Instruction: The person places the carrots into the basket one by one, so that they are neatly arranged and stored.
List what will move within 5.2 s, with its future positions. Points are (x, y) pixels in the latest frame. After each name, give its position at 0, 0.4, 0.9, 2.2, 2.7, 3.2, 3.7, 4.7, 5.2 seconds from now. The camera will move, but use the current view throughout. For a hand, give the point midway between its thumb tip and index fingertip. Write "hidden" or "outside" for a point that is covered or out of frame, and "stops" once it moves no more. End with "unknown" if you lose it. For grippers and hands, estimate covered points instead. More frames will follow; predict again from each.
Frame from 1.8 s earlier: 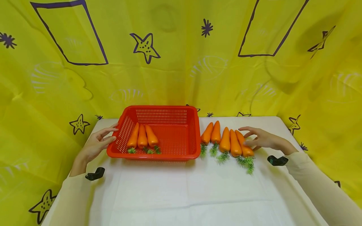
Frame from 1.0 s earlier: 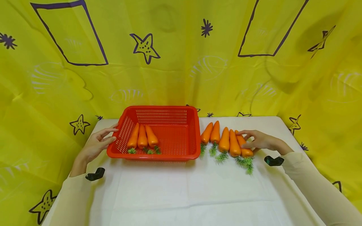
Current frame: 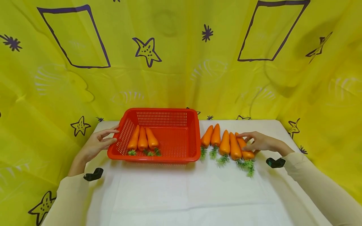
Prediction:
orange toy carrot: (244, 148) (247, 140) (250, 130) (248, 121) (231, 117) (202, 114) (181, 118) (162, 136) (160, 138)
right hand: (243, 143) (246, 136) (249, 126) (247, 117) (229, 114) (200, 111) (179, 116) (160, 133) (158, 135)

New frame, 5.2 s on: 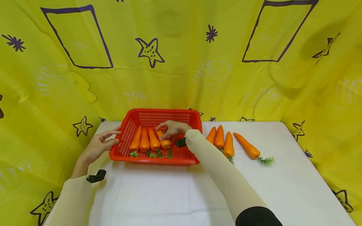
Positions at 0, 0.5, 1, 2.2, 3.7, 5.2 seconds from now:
right hand: (160, 136) (159, 138) (159, 137) (178, 124) (245, 124) (247, 143)

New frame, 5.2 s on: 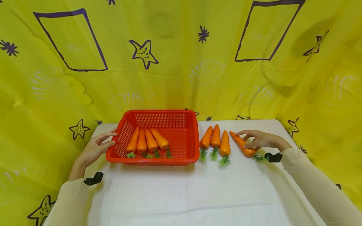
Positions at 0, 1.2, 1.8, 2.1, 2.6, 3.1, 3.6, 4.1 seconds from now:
orange toy carrot: (243, 145) (243, 145) (243, 145) (244, 141) (247, 136) (243, 126) (232, 118) (211, 116)
right hand: (243, 141) (242, 142) (241, 142) (243, 139) (246, 133) (243, 124) (231, 115) (210, 112)

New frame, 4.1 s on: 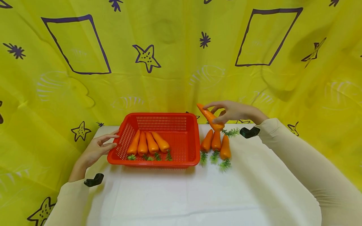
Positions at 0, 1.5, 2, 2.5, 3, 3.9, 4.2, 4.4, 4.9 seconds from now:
orange toy carrot: (212, 119) (169, 136) (169, 140) stops
right hand: (210, 115) (167, 133) (167, 137) (167, 139) (167, 139) (178, 128) (189, 124) (197, 123) (222, 121)

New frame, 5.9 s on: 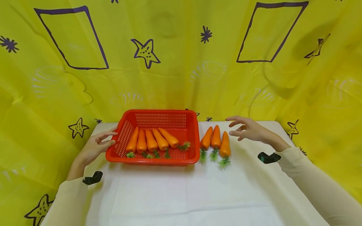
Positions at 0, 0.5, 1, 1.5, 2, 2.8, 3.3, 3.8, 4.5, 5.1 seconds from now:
orange toy carrot: (225, 145) (225, 145) (225, 145) (224, 144) (224, 145) (229, 143) (237, 133) (240, 123) (218, 117) (181, 117)
right hand: (231, 127) (229, 134) (227, 139) (223, 141) (223, 140) (228, 139) (236, 130) (241, 121) (217, 114) (178, 113)

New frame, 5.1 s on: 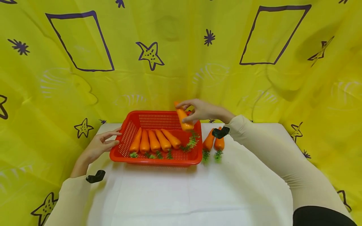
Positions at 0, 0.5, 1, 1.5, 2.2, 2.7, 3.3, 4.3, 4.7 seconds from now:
orange toy carrot: (184, 118) (162, 124) (144, 132) (141, 135) stops
right hand: (182, 114) (159, 119) (142, 128) (139, 131) (138, 134) (141, 133) (155, 125) (206, 116) (215, 119)

